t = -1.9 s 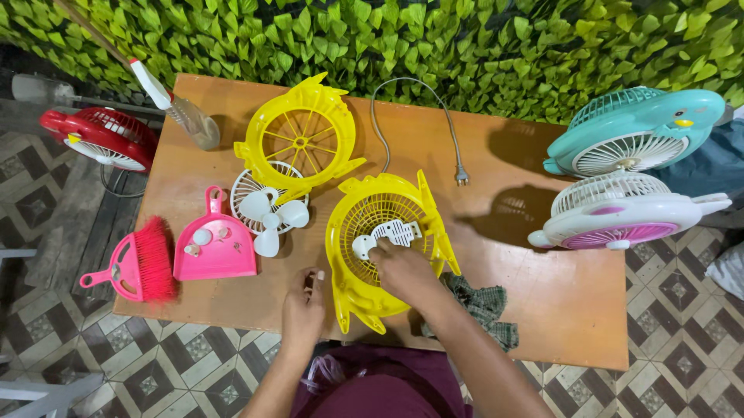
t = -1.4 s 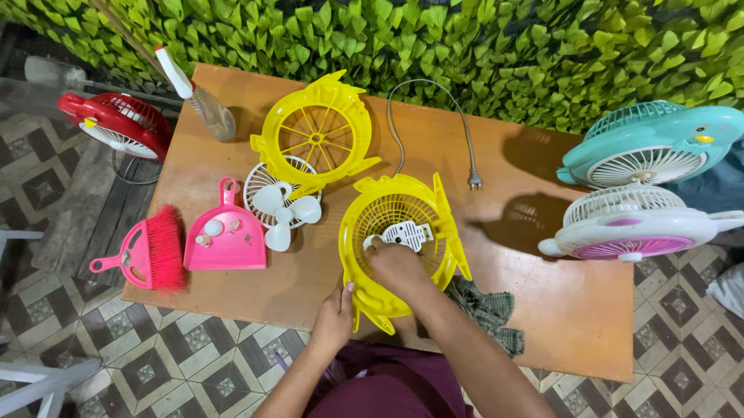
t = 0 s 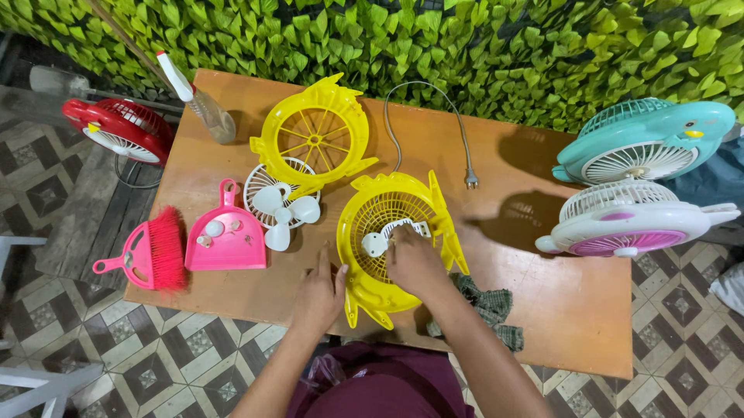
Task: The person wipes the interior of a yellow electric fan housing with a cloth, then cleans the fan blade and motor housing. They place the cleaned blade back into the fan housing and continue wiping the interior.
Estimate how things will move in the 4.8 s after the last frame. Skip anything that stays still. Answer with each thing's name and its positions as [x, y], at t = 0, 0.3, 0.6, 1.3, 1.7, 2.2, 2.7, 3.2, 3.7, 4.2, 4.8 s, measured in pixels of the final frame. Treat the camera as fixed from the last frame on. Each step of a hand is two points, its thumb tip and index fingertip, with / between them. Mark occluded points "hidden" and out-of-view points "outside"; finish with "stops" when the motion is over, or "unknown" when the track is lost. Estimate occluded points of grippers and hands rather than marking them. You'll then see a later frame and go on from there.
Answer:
left hand: [346, 268]/[324, 243] [345, 260]/[334, 231] [344, 263]/[334, 238] [345, 264]/[335, 239] [344, 265]/[335, 239] [355, 263]/[349, 231] [377, 250]/[379, 228] [377, 247]/[377, 231] [381, 250]/[371, 236] [383, 255]/[381, 233] [381, 255]/[387, 236]
right hand: [391, 243]/[393, 238] [438, 246]/[444, 240] [403, 255]/[406, 250] [391, 256]/[396, 249] [376, 255]/[389, 252] [372, 252]/[389, 258] [451, 238]/[467, 230] [456, 250]/[458, 249] stops

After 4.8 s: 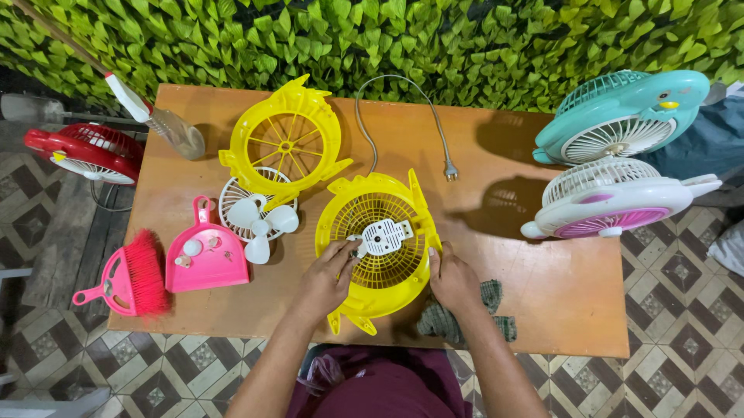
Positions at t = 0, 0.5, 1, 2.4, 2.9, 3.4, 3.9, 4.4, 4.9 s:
yellow fan housing with white motor: [375, 242] [370, 243] [375, 245] [357, 233] [352, 234] stops
yellow and black screwdriver: hidden hidden hidden [414, 221] [384, 233] [377, 235] [371, 235] [367, 234] [360, 234]
left hand: [354, 263]/[359, 242] [341, 267]/[332, 235] [324, 268]/[323, 272] [330, 278]/[328, 270] [333, 284]/[325, 281] stops
right hand: [431, 248]/[440, 247] [353, 264]/[352, 250] [345, 265]/[354, 262] [411, 225]/[417, 217] [383, 239]/[385, 225] [378, 244]/[379, 232] [374, 244]/[395, 241] [375, 241]/[381, 235] [366, 246]/[370, 236]

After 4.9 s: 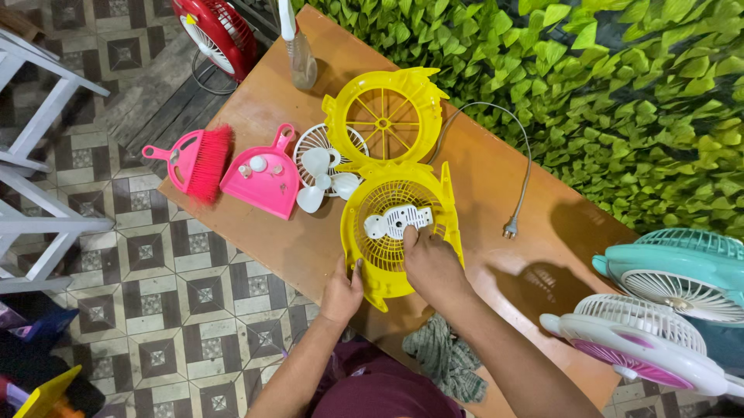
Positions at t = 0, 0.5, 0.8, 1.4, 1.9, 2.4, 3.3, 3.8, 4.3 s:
yellow and black screwdriver: [410, 236] [411, 237] [411, 236] [409, 239] [420, 230] [421, 227] [408, 210] stops
right hand: [409, 249]/[419, 243] [410, 244]/[425, 242] [421, 254]/[421, 247] [411, 252]/[419, 248] [420, 239]/[440, 243] [422, 235]/[436, 238] [404, 219]/[418, 218] stops

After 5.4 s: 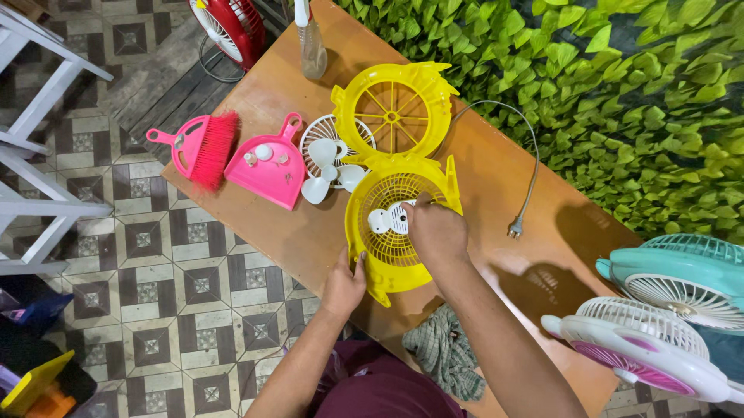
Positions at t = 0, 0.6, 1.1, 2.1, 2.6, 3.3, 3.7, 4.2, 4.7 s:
gray-green checked cloth: [444, 349] [444, 349] [444, 349] [442, 342] [449, 343] [471, 346] [440, 323] [444, 308] [414, 326]
white three-blade fan propeller: [329, 173] [329, 173] [329, 173] [329, 173] [323, 173] [289, 223] [394, 316] [397, 307] [394, 300]
yellow and black screwdriver: [410, 207] [461, 235] [400, 332] [315, 253] [310, 273] stops
left hand: [362, 255]/[356, 241] [361, 250]/[351, 234] [368, 323]/[370, 308] [312, 256]/[306, 232] [308, 205]/[311, 174] [266, 242]/[273, 229] [369, 323]/[386, 321] [388, 317]/[396, 304] [378, 308]/[397, 290]
right hand: [402, 206]/[425, 213] [458, 238]/[474, 241] [398, 335]/[396, 332] [437, 340]/[465, 330] [427, 337]/[455, 330] [468, 354]/[478, 348] [439, 323]/[453, 310] [425, 314]/[460, 299] [398, 361]/[414, 326]

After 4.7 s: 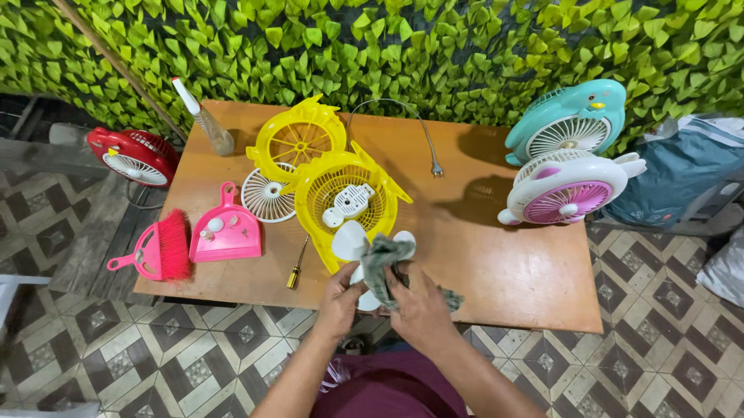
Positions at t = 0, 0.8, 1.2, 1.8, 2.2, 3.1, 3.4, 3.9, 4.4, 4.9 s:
gray-green checked cloth: [389, 267] [379, 277] [354, 290] [368, 262] [425, 237] [392, 253] [372, 319] [351, 308] [338, 298] [340, 316]
white three-blade fan propeller: [367, 262] [353, 268] [384, 266] [386, 275] [388, 280] [338, 285] [345, 280] [399, 261] [372, 280] [363, 286]
left hand: [363, 280]/[370, 260] [355, 288]/[363, 280] [381, 300]/[377, 281] [378, 307]/[381, 297] [378, 306]/[373, 300] [327, 277]/[338, 261] [338, 273]/[346, 267] [309, 296]/[327, 269] [333, 301]/[318, 265] [339, 297]/[338, 287]
right hand: [398, 303]/[387, 263] [400, 305]/[394, 279] [374, 330]/[364, 299] [393, 293]/[386, 264] [437, 224]/[432, 226] [403, 249]/[386, 244] [386, 267]/[388, 253] [424, 262]/[423, 268] [396, 292]/[398, 293] [386, 291]/[389, 295]

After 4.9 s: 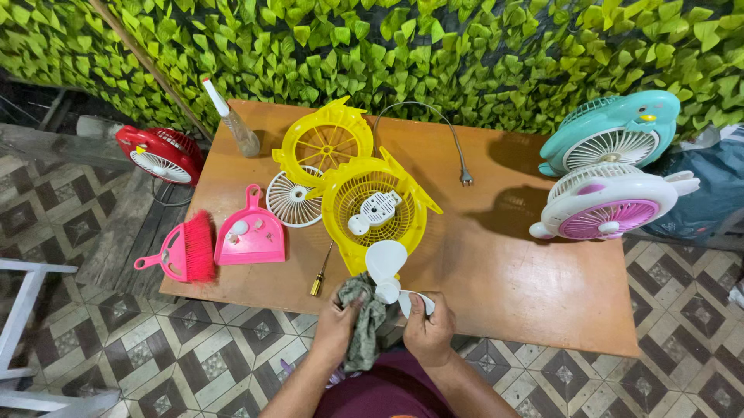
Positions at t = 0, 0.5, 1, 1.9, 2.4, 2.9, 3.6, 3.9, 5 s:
gray-green checked cloth: [363, 318] [364, 320] [352, 320] [353, 328] [351, 323] [360, 304] [385, 302] [406, 285] [407, 297]
white three-blade fan propeller: [388, 289] [388, 294] [376, 298] [388, 293] [389, 296] [388, 298] [418, 293] [434, 273] [434, 280]
left hand: [361, 298]/[361, 288] [363, 303]/[361, 290] [349, 311]/[347, 294] [348, 298]/[356, 297] [350, 306]/[358, 297] [359, 314]/[356, 283] [389, 297]/[395, 282] [405, 297]/[396, 262] [403, 294]/[408, 279]
right hand: [412, 296]/[414, 300] [410, 302]/[414, 305] [390, 310]/[391, 312] [412, 284]/[410, 283] [411, 299]/[408, 304] [405, 314]/[400, 314] [419, 306]/[419, 306] [442, 287]/[439, 284] [446, 292]/[443, 291]

